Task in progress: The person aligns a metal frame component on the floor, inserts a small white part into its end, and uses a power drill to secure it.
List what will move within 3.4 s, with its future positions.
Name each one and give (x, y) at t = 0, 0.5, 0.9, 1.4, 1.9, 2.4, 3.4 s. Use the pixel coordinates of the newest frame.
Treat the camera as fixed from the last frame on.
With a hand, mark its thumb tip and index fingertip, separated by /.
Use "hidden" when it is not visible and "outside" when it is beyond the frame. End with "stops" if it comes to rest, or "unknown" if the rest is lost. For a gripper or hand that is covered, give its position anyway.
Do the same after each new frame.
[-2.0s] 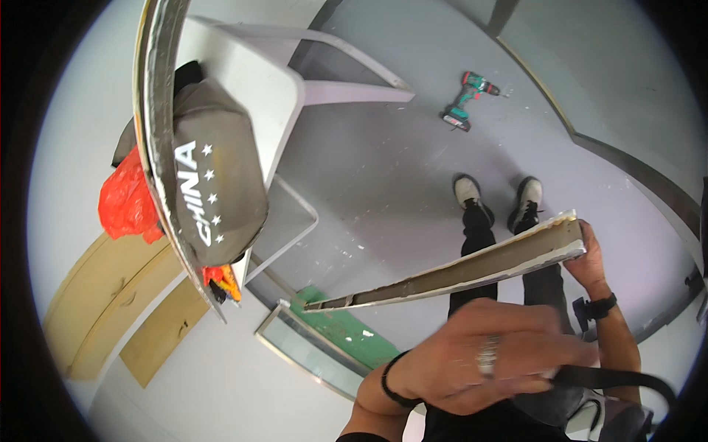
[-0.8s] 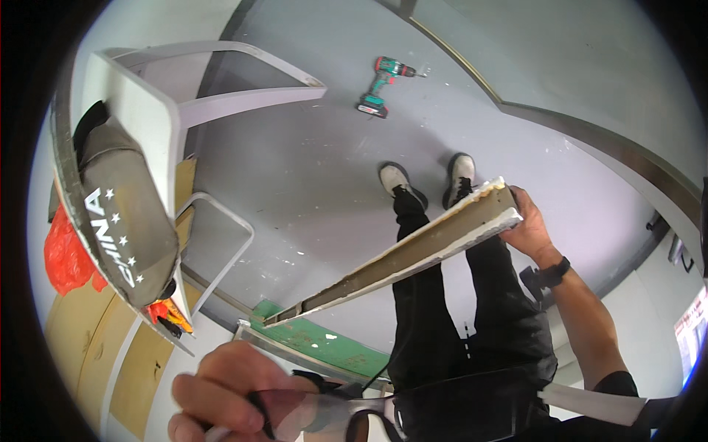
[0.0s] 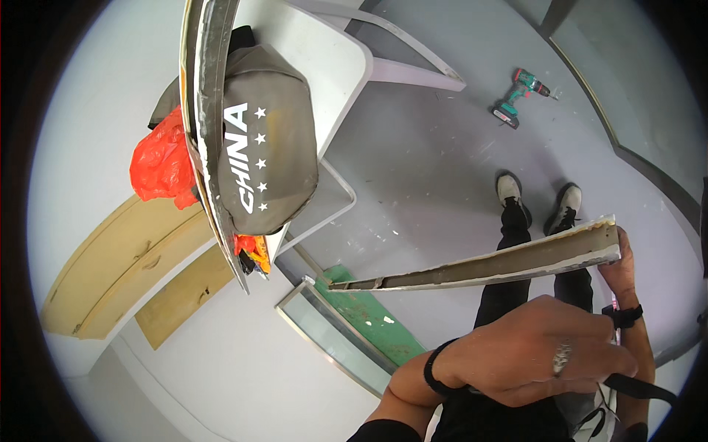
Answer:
long metal frame with white-edged channel: (487, 269) (508, 266) (507, 263) (528, 260) (521, 258) (521, 259) (507, 259)
safety glasses with dark arms: (597, 411) (569, 367) (658, 385) (658, 398) hidden hidden hidden
left hand: (601, 391)/(620, 364) (434, 363)/(440, 368) outside (462, 431)/(479, 352) outside unknown

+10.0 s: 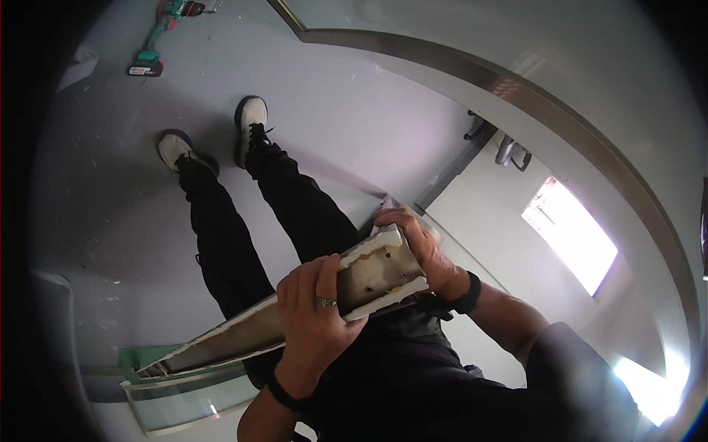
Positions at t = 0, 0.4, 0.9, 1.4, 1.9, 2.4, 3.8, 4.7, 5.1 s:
long metal frame with white-edged channel: (265, 326) (266, 329) (263, 325) (265, 326) (266, 327) (259, 331) (279, 322) (278, 325) (307, 314)
left hand: (356, 307)/(339, 256) (355, 302)/(336, 256) (357, 303)/(338, 256) (357, 305)/(340, 256) (357, 304)/(340, 255) (365, 309)/(335, 253) (131, 291)/(129, 266) (121, 382)/(102, 365) (140, 113)/(133, 106)
right hand: (385, 285)/(380, 218) (386, 287)/(379, 218) (385, 289)/(380, 219) (386, 292)/(381, 219) (383, 285)/(381, 218) (385, 285)/(381, 217) (376, 252)/(384, 213) (387, 278)/(390, 221) (403, 251)/(413, 234)

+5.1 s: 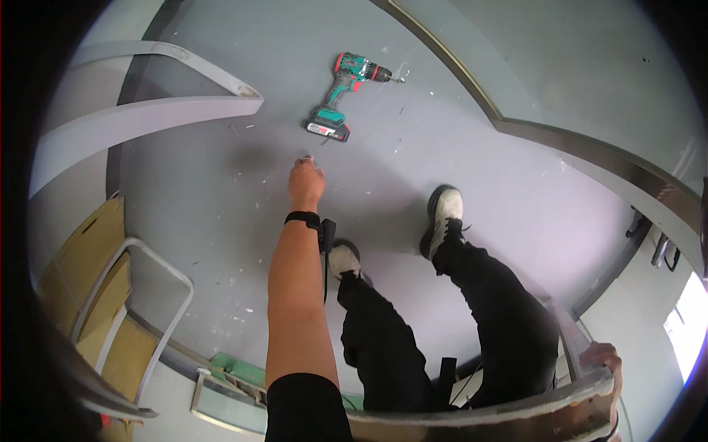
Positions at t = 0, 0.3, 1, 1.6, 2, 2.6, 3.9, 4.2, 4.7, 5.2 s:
long metal frame with white-edged channel: (465, 427) (525, 407) (479, 435) (478, 440) (495, 437) (505, 435) (506, 436) (506, 435) (507, 434) (502, 432)
small screw: (325, 141) (332, 138) (430, 242) (539, 411) (558, 395) (564, 394) (563, 395) (564, 395) (568, 396) (572, 395)
left hand: (319, 172)/(310, 163) (330, 150)/(323, 143) (328, 198)/(328, 187) (538, 423)/(555, 415) (556, 403)/(569, 398) (551, 400)/(572, 398) (545, 395)/(568, 394) (552, 394)/(570, 391) (558, 392)/(571, 391) (550, 391)/(565, 391)
right hand: (578, 383)/(590, 365) (591, 376)/(594, 365) (552, 422)/(577, 355) (543, 422)/(572, 359) (540, 429)/(565, 353) (544, 411)/(570, 358) (543, 416)/(568, 358) (544, 408)/(571, 358) (544, 409)/(570, 361) (538, 417)/(564, 352)

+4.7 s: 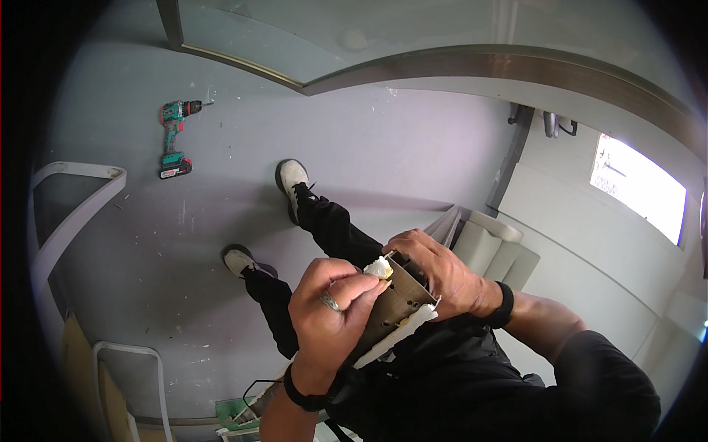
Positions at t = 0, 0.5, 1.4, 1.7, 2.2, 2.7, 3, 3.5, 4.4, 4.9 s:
long metal frame with white-edged channel: (368, 335) (366, 335) (342, 352) (371, 312) (378, 299) (320, 362) (323, 362) (325, 350) (328, 342) (330, 342)
teal and red cordless drill: (173, 135) (173, 135) (173, 135) (173, 135) (175, 138) (114, 296) (119, 345) (206, 383) (245, 327) (238, 337)
left hand: (379, 282)/(375, 277) (370, 284)/(370, 279) (181, 170)/(169, 176) (182, 159)/(162, 152) (182, 149)/(170, 143) (127, 274)/(134, 270) (134, 328)/(133, 319) (235, 403)/(210, 383) (269, 342)/(237, 313) (265, 344)/(241, 323)
right hand: (404, 304)/(388, 252) (404, 312)/(383, 247) (415, 307)/(412, 261) (408, 297)/(409, 252) (401, 282)/(400, 246) (418, 304)/(403, 246) (414, 295)/(398, 239) (398, 298)/(386, 239) (389, 293)/(378, 240) (390, 293)/(380, 238)

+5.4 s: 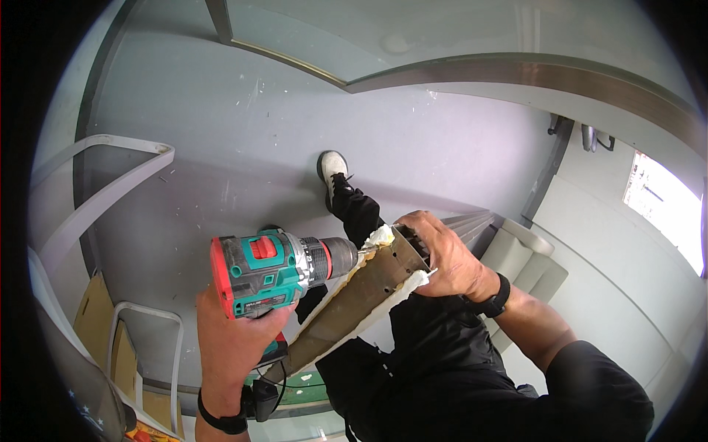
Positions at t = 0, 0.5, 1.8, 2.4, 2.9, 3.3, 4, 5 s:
teal and red cordless drill: (271, 278) (280, 279) (276, 265) (281, 258) (275, 257) (273, 252) (278, 256) (276, 262)
left hand: (289, 301)/(265, 274) (281, 292)/(248, 254) (274, 292)/(233, 249) (268, 289)/(231, 252) (271, 287)/(227, 255) (272, 289)/(233, 257) (281, 288)/(238, 264) (277, 293)/(239, 259)
right hand: (405, 278)/(399, 223) (401, 274)/(397, 223) (397, 275)/(394, 222) (396, 271)/(394, 218) (392, 270)/(389, 216) stops

